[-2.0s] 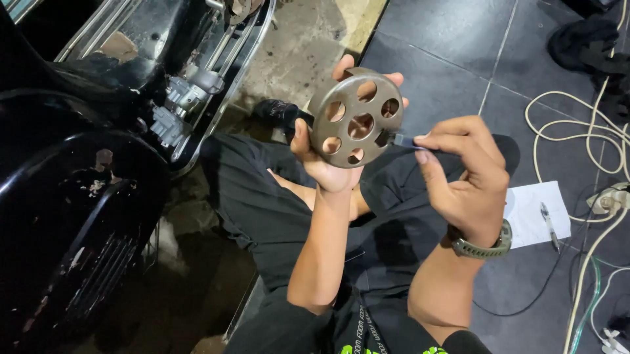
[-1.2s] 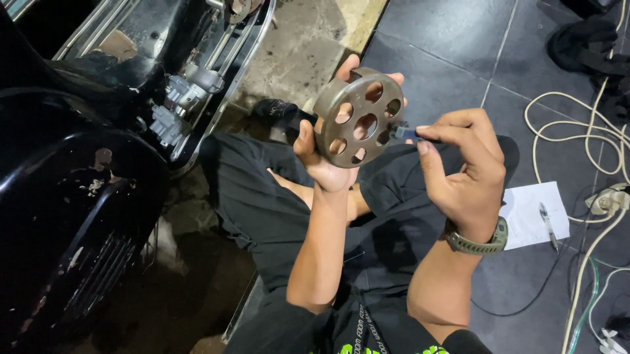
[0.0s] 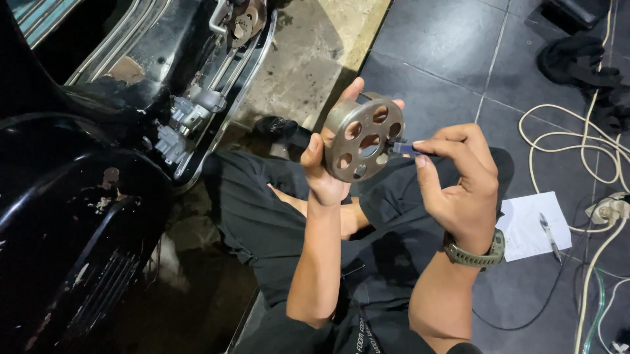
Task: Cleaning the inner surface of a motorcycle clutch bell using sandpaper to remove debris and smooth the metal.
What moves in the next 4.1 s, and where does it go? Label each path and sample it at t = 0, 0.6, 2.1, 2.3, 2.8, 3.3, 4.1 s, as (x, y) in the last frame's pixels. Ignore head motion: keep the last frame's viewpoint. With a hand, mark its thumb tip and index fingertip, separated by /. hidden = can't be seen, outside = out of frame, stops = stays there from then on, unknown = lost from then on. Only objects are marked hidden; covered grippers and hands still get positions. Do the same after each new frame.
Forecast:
round metal clutch bell with holes: (364, 138) (369, 141) (372, 142) (372, 144) (374, 146) stops
blue toothbrush with dark bristles: (411, 150) (411, 154) (409, 147) (409, 150) (408, 150) (423, 144) (411, 153)
left hand: (317, 140)/(361, 86) (328, 141)/(373, 90) (331, 137)/(377, 93) (330, 135)/(378, 95) (338, 133)/(384, 99) (337, 139)/(385, 101) (340, 140)/(389, 104)
right hand: (421, 162)/(420, 147) (420, 166)/(420, 150) (417, 160)/(418, 145) (419, 163)/(417, 148) (420, 163)/(417, 147) (434, 156)/(433, 141) (420, 163)/(421, 149)

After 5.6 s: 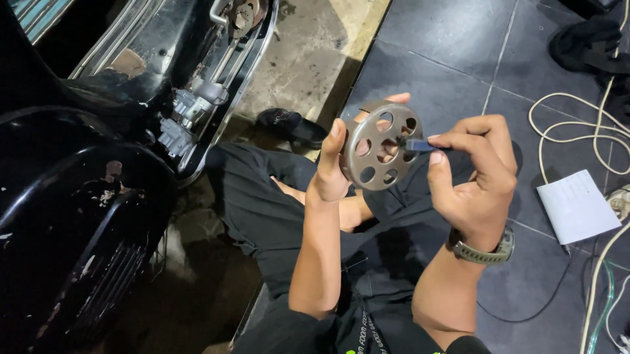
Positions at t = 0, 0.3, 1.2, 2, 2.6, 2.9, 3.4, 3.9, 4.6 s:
left hand: (340, 123)/(400, 99) (336, 124)/(399, 99) (337, 128)/(398, 102) (338, 127)/(399, 102) (333, 124)/(396, 100) (332, 127)/(388, 112) (323, 124)/(375, 113) (314, 126)/(358, 123) (320, 126)/(376, 114)

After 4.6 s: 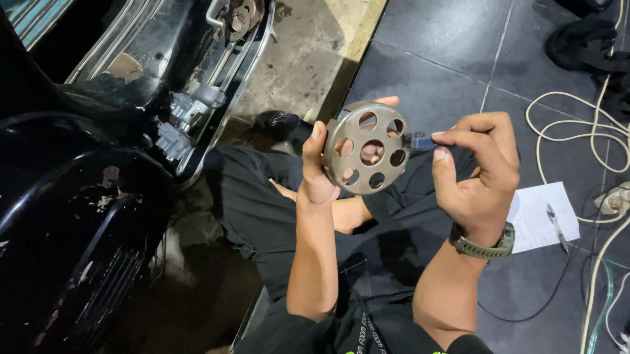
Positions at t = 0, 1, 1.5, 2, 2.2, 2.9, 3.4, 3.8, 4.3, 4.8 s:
blue toothbrush with dark bristles: (430, 144) (426, 145) (426, 145) (425, 142) (427, 140) (429, 140) (422, 144) (428, 143) (416, 149) (421, 147)
left hand: (316, 126)/(371, 113) (321, 127)/(376, 113) (323, 127)/(378, 113) (322, 126)/(373, 114) (320, 126)/(375, 110) (328, 125)/(389, 99) (328, 125)/(388, 107) (325, 125)/(383, 111) (330, 126)/(389, 108) (330, 128)/(386, 111)
right hand: (438, 153)/(438, 139) (434, 155)/(432, 141) (432, 150)/(433, 139) (433, 151)/(431, 138) (434, 149)/(433, 135) (438, 147)/(436, 136) (428, 151)/(427, 139) (436, 150)/(436, 138) (426, 156)/(423, 143) (430, 160)/(427, 142)

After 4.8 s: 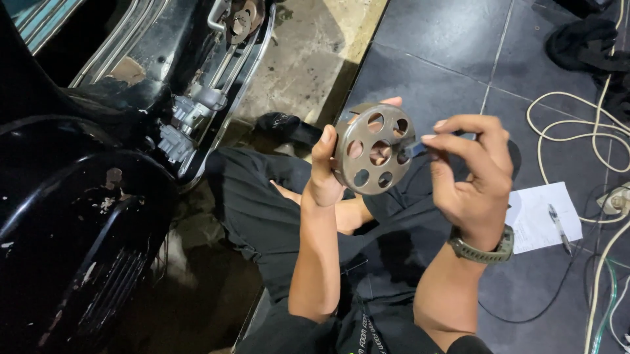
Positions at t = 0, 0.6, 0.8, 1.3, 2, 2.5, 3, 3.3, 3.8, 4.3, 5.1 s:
left hand: (331, 129)/(388, 112) (334, 128)/(393, 104) (329, 131)/(388, 103) (337, 132)/(395, 106) (339, 131)/(398, 105) (336, 130)/(397, 105) (343, 126)/(404, 106) (342, 126)/(400, 107) (338, 127)/(395, 108) (335, 126)/(390, 111) (337, 126)/(397, 104)
right hand: (432, 161)/(429, 143) (424, 163)/(418, 148) (432, 157)/(432, 143) (429, 161)/(428, 147) (429, 161)/(428, 147) (441, 155)/(441, 144) (430, 159)/(427, 146) (439, 159)/(437, 143) (431, 161)/(426, 146) (444, 155)/(440, 141) (428, 162)/(422, 144)

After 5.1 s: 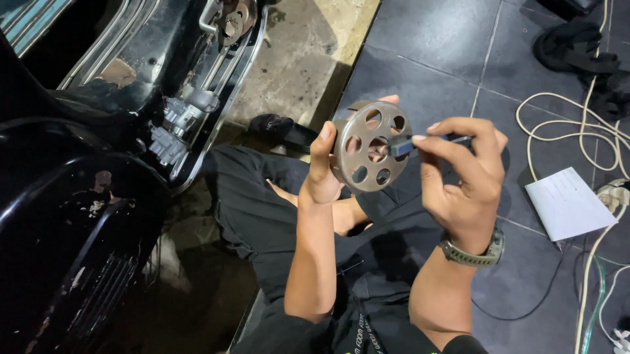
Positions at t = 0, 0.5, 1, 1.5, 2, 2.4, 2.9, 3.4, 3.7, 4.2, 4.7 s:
round metal clutch bell with holes: (372, 147) (374, 152) (377, 158) (375, 163) (375, 166) (376, 164) (373, 159) (375, 159) (375, 155) (384, 148) (391, 131)
blue toothbrush with dark bristles: (411, 147) (418, 143) (412, 148) (404, 153) (423, 138) (427, 135) (413, 152) (407, 148) (402, 152) (423, 130) (429, 111)
left hand: (331, 125)/(390, 103) (338, 132)/(394, 109) (345, 131)/(400, 119) (341, 134)/(358, 163) (339, 138)/(375, 142) (343, 136)/(383, 136) (340, 129)/(394, 126) (336, 134)/(351, 153) (334, 130)/(365, 154) (340, 110)/(398, 136) (342, 113)/(384, 77)
right hand: (422, 161)/(416, 143) (429, 156)/(424, 140) (425, 165)/(418, 146) (416, 173)/(410, 152) (434, 151)/(432, 135) (437, 147)/(435, 132) (424, 160)/(422, 148) (420, 159)/(414, 144) (417, 165)/(411, 149) (433, 133)/(425, 125) (441, 117)/(435, 107)

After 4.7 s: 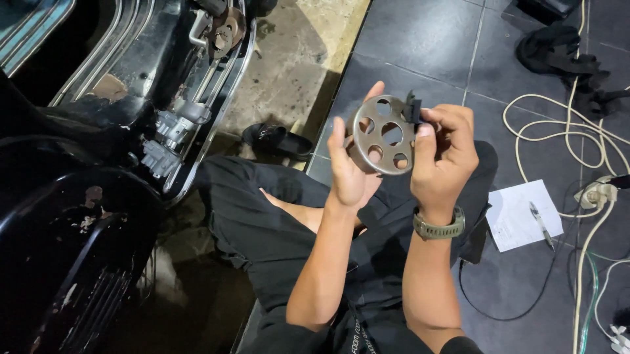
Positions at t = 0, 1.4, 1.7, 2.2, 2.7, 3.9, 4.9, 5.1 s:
round metal clutch bell with holes: (382, 136) (364, 148) (360, 149) stops
blue toothbrush with dark bristles: (417, 115) (412, 132) (402, 137) (409, 138) (388, 146) (397, 143) (404, 136) (384, 149)
left hand: (333, 119)/(374, 83) (325, 129)/(375, 98) (318, 125)/(370, 100) (315, 126)/(371, 99) (316, 126)/(371, 101) (320, 128)/(377, 105) (318, 127)/(375, 104) (317, 126)/(374, 101)
right hand: (430, 120)/(423, 111) (417, 142)/(420, 131) (408, 146)/(409, 135) (415, 145)/(416, 132) (399, 156)/(397, 143) (408, 148)/(408, 139) (415, 144)/(415, 134) (396, 157)/(393, 148)

